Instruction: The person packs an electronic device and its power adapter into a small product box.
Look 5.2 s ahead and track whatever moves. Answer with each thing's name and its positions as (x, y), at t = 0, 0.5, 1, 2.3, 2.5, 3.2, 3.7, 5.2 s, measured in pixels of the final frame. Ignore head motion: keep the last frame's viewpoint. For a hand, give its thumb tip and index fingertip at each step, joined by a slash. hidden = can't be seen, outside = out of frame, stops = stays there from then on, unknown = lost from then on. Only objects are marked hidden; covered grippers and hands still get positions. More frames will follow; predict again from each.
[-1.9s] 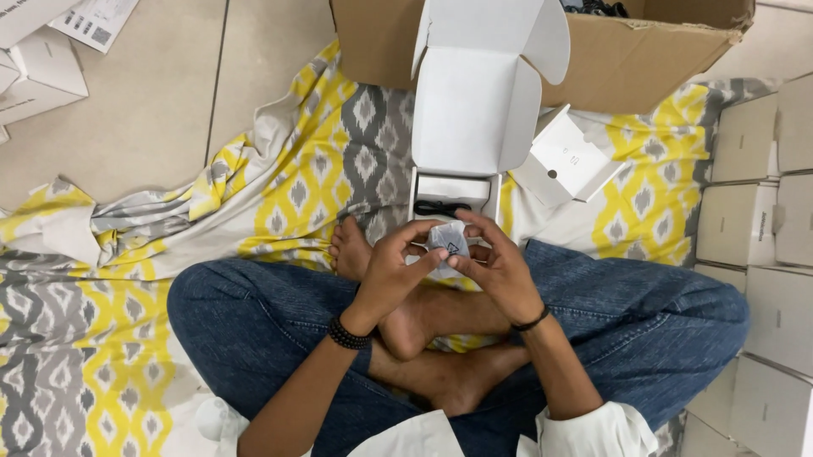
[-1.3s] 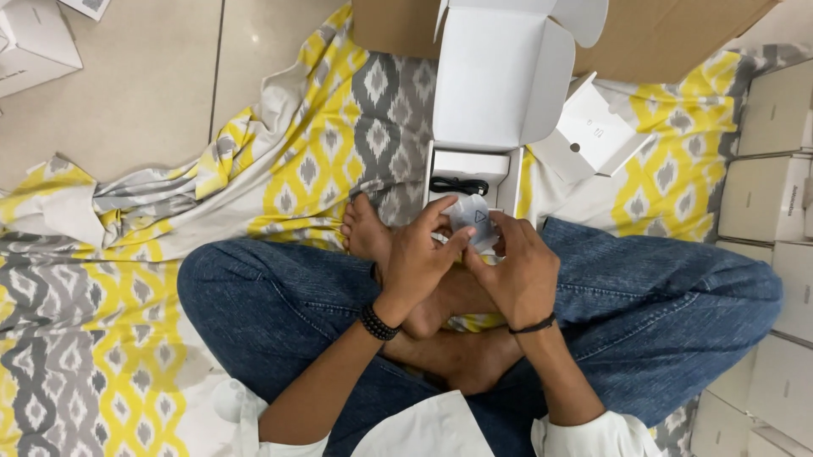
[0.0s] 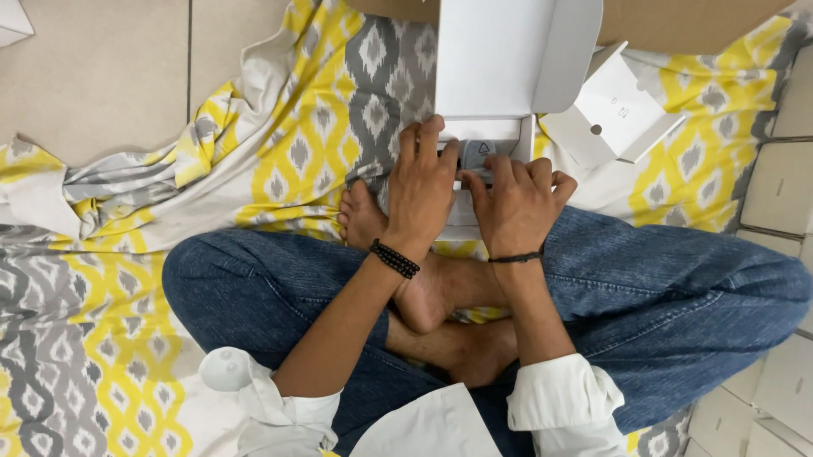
white product box: (483, 171) (482, 176) (483, 179) (501, 193) (488, 186) (480, 177) (476, 181) (484, 194)
white cardboard insert: (612, 112) (612, 112) (612, 112) (499, 202) (486, 193) (479, 182) (476, 166) hidden
left hand: (443, 173)/(449, 145) (452, 194)/(447, 172) (443, 187)/(443, 174) (458, 256)/(444, 210) (445, 240)/(430, 195) (458, 217)/(450, 181) (448, 175)/(441, 160) (457, 220)/(452, 183)
right hand: (465, 177)/(492, 169) (490, 172)/(495, 163) (492, 186)/(490, 175) (517, 243)/(560, 196) (501, 235)/(542, 187) (499, 220)/(537, 173) (520, 201)/(548, 156) (524, 231)/(526, 203)

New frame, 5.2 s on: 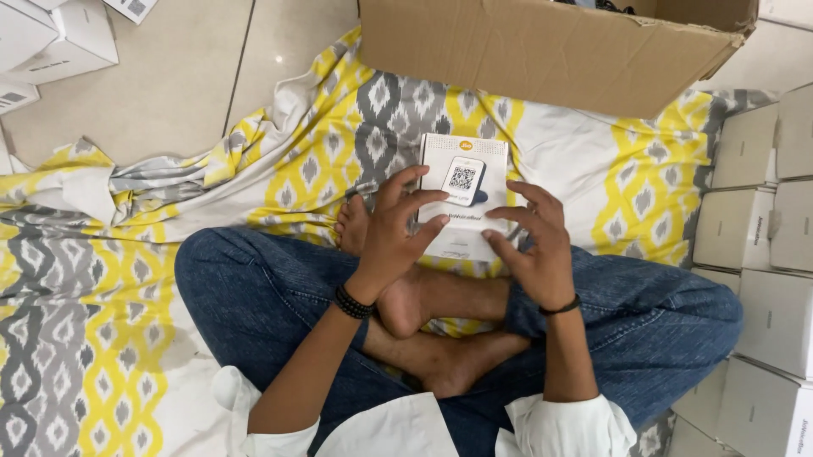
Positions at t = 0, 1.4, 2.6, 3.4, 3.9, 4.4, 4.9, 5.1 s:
white product box: (462, 197) (484, 177) (480, 170) outside outside outside outside hidden
left hand: (440, 220)/(436, 188) (437, 185)/(430, 144) (443, 193)/(433, 153) outside outside outside (653, 236)/(687, 206) (448, 154)/(452, 115)
right hand: (496, 232)/(497, 207) (537, 177)/(546, 149) (522, 188)/(524, 170) outside outside outside outside (564, 128)/(597, 96)

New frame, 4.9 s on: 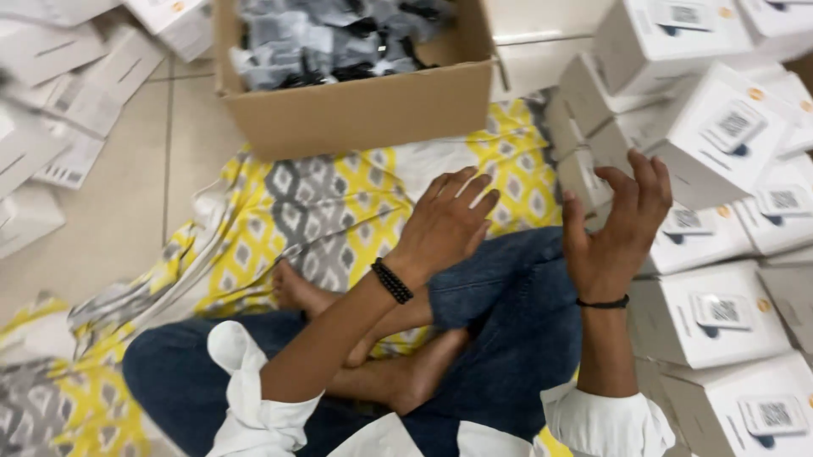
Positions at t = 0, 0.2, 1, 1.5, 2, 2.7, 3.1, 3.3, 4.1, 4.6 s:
white product box: hidden hidden outside (6, 249) (97, 244) (107, 205) (252, 186) (314, 201) (351, 226) (350, 219)
white product box: hidden hidden outside outside (55, 288) stops
left hand: (483, 226)/(492, 197) (312, 215)/(303, 186) outside (14, 288)/(24, 288) (74, 270)/(64, 278) (28, 204)/(39, 209) (199, 205)/(197, 187) (265, 212)/(270, 197) (311, 236)/(324, 225) (342, 288)/(345, 287)
right hand: (574, 196)/(600, 183) (371, 170)/(377, 144) (40, 253)/(26, 225) (177, 250)/(168, 221) (237, 247)/(231, 225) (115, 196)/(144, 182) (280, 229)/(274, 153) (340, 236)/(331, 176) (373, 257)/(368, 231) (391, 229)/(382, 225)

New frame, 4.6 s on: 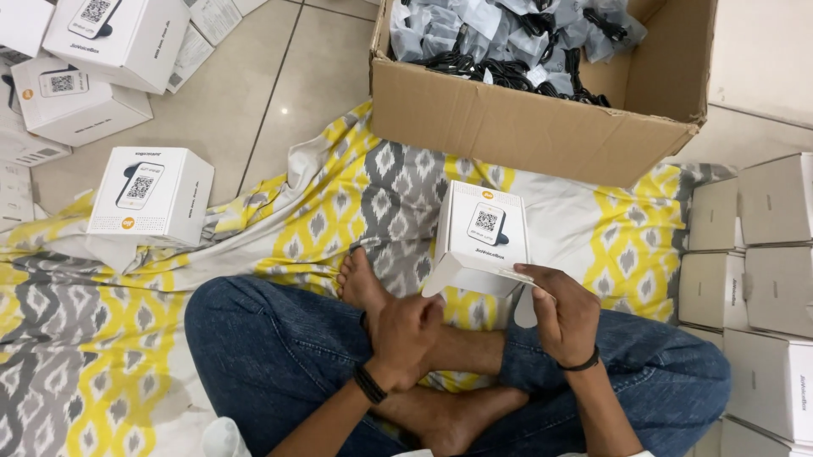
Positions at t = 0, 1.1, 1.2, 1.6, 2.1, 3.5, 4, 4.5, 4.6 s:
white product box: (480, 241) (470, 246) (473, 254) (467, 255) stops
white cardboard insert: hidden hidden (466, 250) (466, 245) (463, 247) (349, 193) stops
left hand: (436, 301)/(436, 299) (489, 304)/(468, 280) (489, 308)/(468, 264) (487, 304)/(469, 270) (461, 276)/(481, 222) (424, 245)/(419, 223) (428, 254)/(427, 238) stops
right hand: (539, 280)/(523, 266) (519, 292)/(514, 281) (546, 229)/(547, 221) (530, 161)/(563, 113) (488, 264)/(513, 219) (462, 268)/(462, 263) (440, 285)/(440, 266) (448, 261)/(447, 249) (449, 262)/(446, 246)

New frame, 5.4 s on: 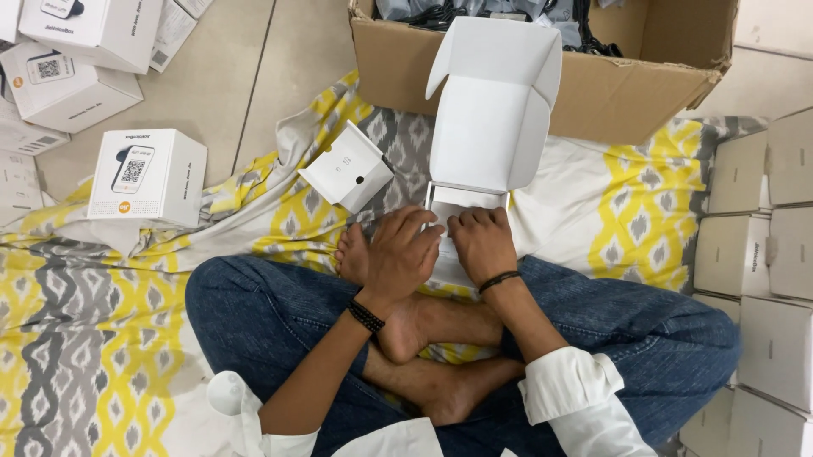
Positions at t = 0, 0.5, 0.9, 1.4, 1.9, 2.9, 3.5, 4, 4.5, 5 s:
plastic-wrapped power adapter: hidden hidden hidden hidden hidden (578, 155) (537, 215) (489, 228) (482, 233) (471, 248)
coiled black cable: hidden hidden hidden hidden hidden (617, 170) (493, 236) (462, 224) stops
left hand: (436, 238)/(438, 228) (431, 239)/(432, 229) (445, 200)/(448, 189) outside outside (528, 169)/(517, 158) (499, 246)/(504, 230) (485, 255)/(486, 237) (485, 264)/(475, 228) (468, 264)/(450, 213)
right hand: (459, 232)/(459, 230) (458, 244)/(456, 228) (470, 226)/(476, 202) (650, 77)/(673, 58) (642, 92)/(659, 72) (580, 172)/(591, 126) (538, 236)/(542, 205) (497, 258)/(499, 236) (492, 264)/(498, 235) (482, 272)/(480, 265)

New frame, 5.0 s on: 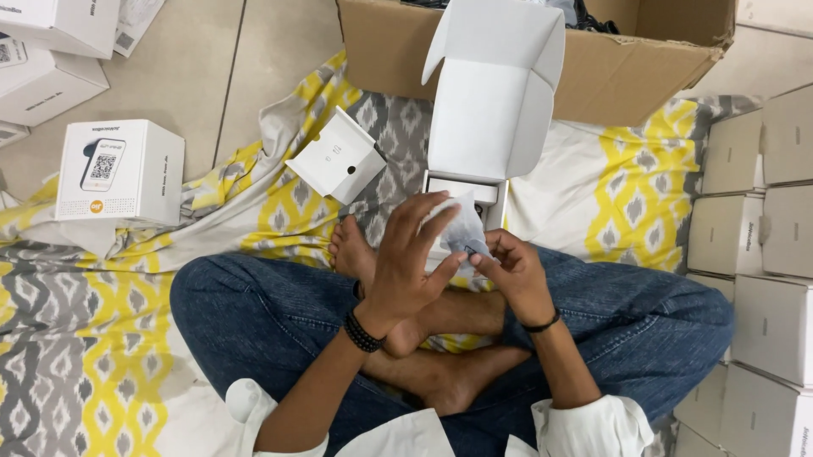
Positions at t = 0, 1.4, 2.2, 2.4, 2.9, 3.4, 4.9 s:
plastic-wrapped power adapter: (464, 232) (469, 260) (475, 204) (475, 200) (474, 199) (471, 202) (462, 201)
left hand: (462, 249)/(443, 198) (471, 261)/(472, 276) (448, 201)/(451, 180) (450, 200)/(451, 177) (453, 236)/(448, 177) (442, 212)/(445, 192) (338, 209)/(318, 182)
right hand: (475, 256)/(473, 249) (464, 273)/(488, 246) (459, 211)/(493, 219) (459, 202)/(494, 205) (462, 201)/(493, 195) (465, 205)/(484, 205) (417, 222)/(409, 205)

